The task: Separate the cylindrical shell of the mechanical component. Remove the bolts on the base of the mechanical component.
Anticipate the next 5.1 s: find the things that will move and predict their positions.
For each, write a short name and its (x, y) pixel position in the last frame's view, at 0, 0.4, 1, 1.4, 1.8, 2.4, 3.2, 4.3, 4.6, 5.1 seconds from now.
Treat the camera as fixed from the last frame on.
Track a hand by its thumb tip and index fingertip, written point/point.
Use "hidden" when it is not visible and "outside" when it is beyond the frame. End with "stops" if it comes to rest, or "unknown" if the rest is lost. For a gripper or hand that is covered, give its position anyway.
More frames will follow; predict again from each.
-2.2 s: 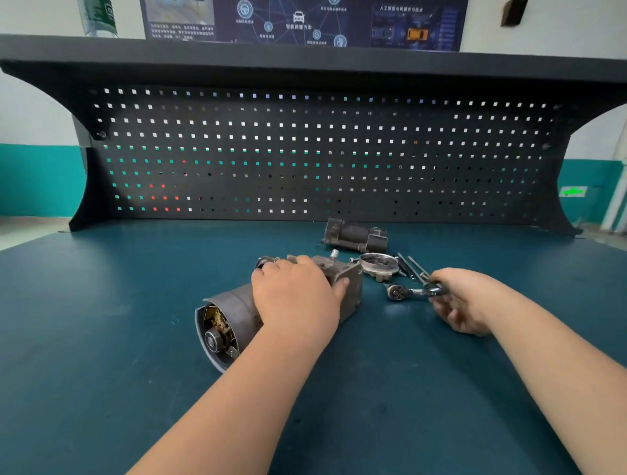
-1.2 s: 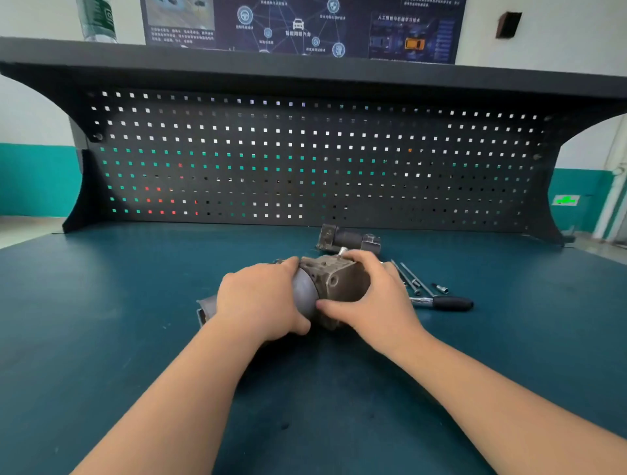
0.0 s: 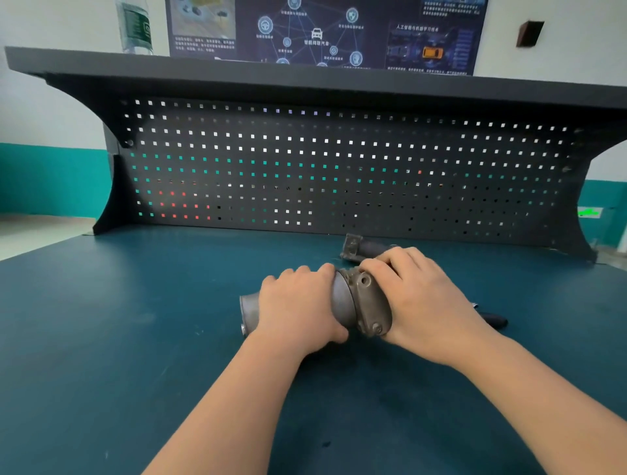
metal compressor assembly with grey cylindrical shell: (338, 299) (334, 299) (330, 304) (316, 298) (341, 271) (355, 264) (327, 312) (340, 305) (333, 297) (333, 297)
ratchet wrench with black handle: (483, 318) (483, 318) (483, 318) (483, 318) (483, 318) (483, 318) (483, 318) (455, 274) (439, 264) (428, 262)
left hand: (347, 325)/(333, 277) (293, 263)/(264, 258) (266, 268)/(263, 299) (268, 200)/(248, 209) (321, 134)/(269, 127) (370, 217)/(317, 220) (365, 312)/(336, 293) (379, 290)/(351, 273) (371, 213)/(356, 242) (384, 280)/(406, 291)
right hand: (371, 326)/(363, 271) (371, 331)/(362, 272) (370, 334)/(365, 282) (348, 344)/(357, 283) (361, 325)/(379, 270) (359, 302)/(389, 274) (339, 316)/(322, 351) (443, 273)/(450, 278) (411, 271)/(409, 257) (419, 262)/(462, 218)

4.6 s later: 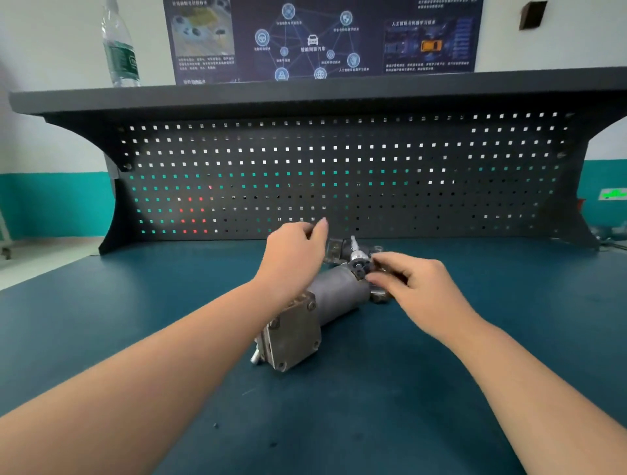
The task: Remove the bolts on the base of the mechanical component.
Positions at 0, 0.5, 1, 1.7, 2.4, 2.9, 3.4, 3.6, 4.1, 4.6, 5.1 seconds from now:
ratchet wrench with black handle: (381, 267) (370, 265) (372, 283) (367, 292) (364, 297) (343, 264) (361, 309) (358, 272) (365, 292) (354, 278) (369, 277)
left hand: (325, 220)/(317, 248) (336, 285)/(360, 294) (354, 295)/(376, 298) (352, 300)/(375, 308) (331, 298)/(349, 305) (331, 297)/(349, 297) (331, 299)/(343, 306) (336, 297)/(346, 304) (335, 301)/(347, 308) (336, 301)/(349, 302) (340, 302)/(348, 310)
right hand: (366, 274)/(361, 260) (362, 266)/(417, 219) (358, 277)/(358, 298) (353, 286)/(354, 302) (362, 278)/(358, 289) (321, 265)/(330, 270) (360, 289)/(362, 295) (342, 258)/(342, 267) (357, 279)/(358, 287) (333, 271)/(335, 277) (358, 267)/(359, 265)

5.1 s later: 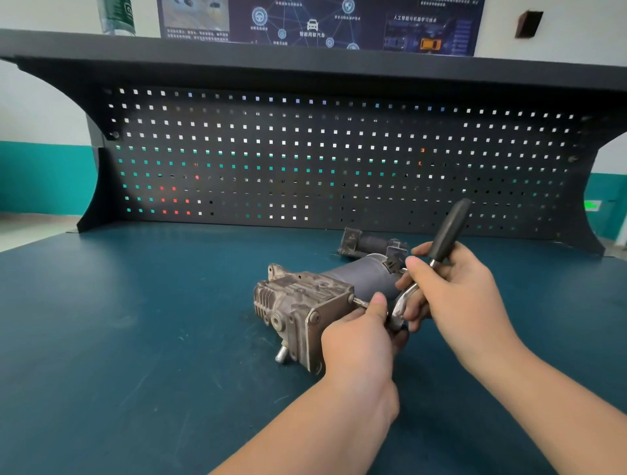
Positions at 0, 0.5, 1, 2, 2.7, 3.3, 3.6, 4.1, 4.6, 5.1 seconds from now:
ratchet wrench with black handle: (427, 269) (414, 268) (418, 284) (413, 302) (412, 300) (409, 310) (402, 257) (408, 306) (366, 282) (407, 307)
left hand: (384, 297)/(398, 306) (379, 285)/(403, 307) (385, 290)/(392, 304) (383, 301)/(399, 311) (380, 298)/(394, 306) (381, 301)/(395, 310) (382, 295)/(399, 303) (381, 301)/(397, 310) (383, 288)/(405, 291) (381, 300)/(396, 308)
right hand: (410, 258)/(411, 256) (403, 254)/(401, 261) (408, 273)/(404, 283) (406, 284)/(405, 284) (406, 284)/(404, 285) (406, 301)/(403, 294) (383, 238)/(385, 249) (404, 295)/(403, 295) (343, 281)/(345, 277) (402, 294)/(400, 292)

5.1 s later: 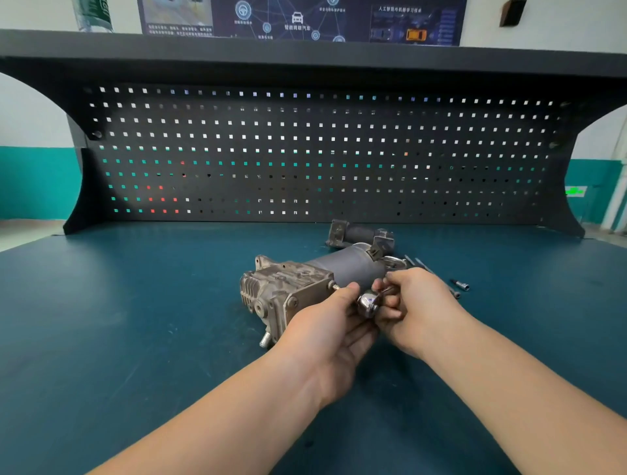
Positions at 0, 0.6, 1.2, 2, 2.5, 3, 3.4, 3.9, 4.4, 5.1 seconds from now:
ratchet wrench with black handle: (389, 291) (378, 245) (377, 242) (387, 242) (395, 265) (355, 262) (389, 289) (356, 262) (396, 267) (393, 284)
right hand: (384, 279)/(382, 277) (361, 226)/(363, 238) (359, 227)/(360, 239) (371, 224)/(369, 234) (388, 244)/(384, 252) (327, 260)/(331, 260) (386, 274)/(384, 276) (331, 259)/(335, 259) (388, 242)/(385, 253) (388, 271)/(384, 274)

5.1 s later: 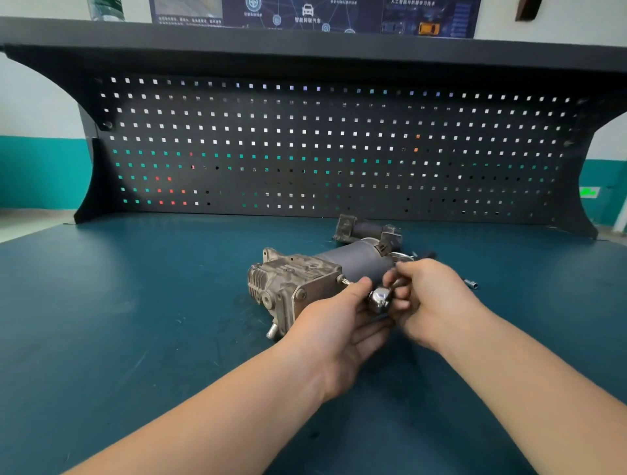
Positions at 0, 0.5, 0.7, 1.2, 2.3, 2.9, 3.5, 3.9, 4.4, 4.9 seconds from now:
ratchet wrench with black handle: (402, 279) (397, 242) (401, 270) (353, 260) (404, 263) (373, 236) (366, 245) (403, 264) (368, 248) (404, 262)
left hand: (375, 282)/(389, 292) (365, 273)/(386, 284) (370, 275)/(390, 287) (370, 269)/(389, 270) (370, 276)/(388, 286) (370, 275)/(390, 283) (370, 271)/(395, 280) (371, 277)/(392, 292) (375, 276)/(403, 286) (373, 280)/(394, 291)
right hand: (396, 266)/(392, 269) (384, 217)/(382, 233) (393, 252)/(391, 260) (327, 261)/(335, 257) (398, 243)/(398, 252) (352, 233)/(357, 243) (345, 243)/(351, 248) (396, 246)/(396, 255) (344, 247)/(350, 250) (397, 236)/(395, 246)

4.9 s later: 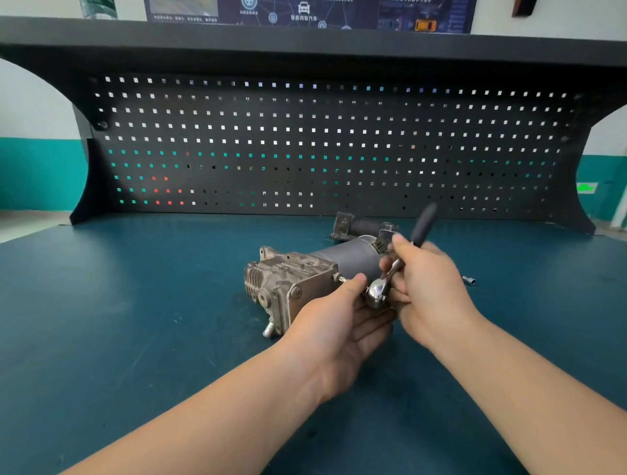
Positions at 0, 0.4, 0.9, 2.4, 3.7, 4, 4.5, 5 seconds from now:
ratchet wrench with black handle: (401, 259) (385, 233) (397, 235) (400, 269) (399, 269) (395, 265) (402, 258) (401, 270)
left hand: (370, 277)/(391, 288) (373, 275)/(393, 285) (372, 276)/(395, 286) (368, 276)/(388, 289) (342, 270)/(366, 269) (340, 272)/(369, 279) (373, 285)/(386, 286) (372, 282)/(391, 289)
right hand: (394, 233)/(392, 243) (365, 220)/(366, 235) (377, 216)/(377, 229) (394, 246)/(390, 258) (390, 250)/(384, 258) (387, 243)/(382, 254) (396, 235)/(388, 249) (392, 255)/(388, 260)

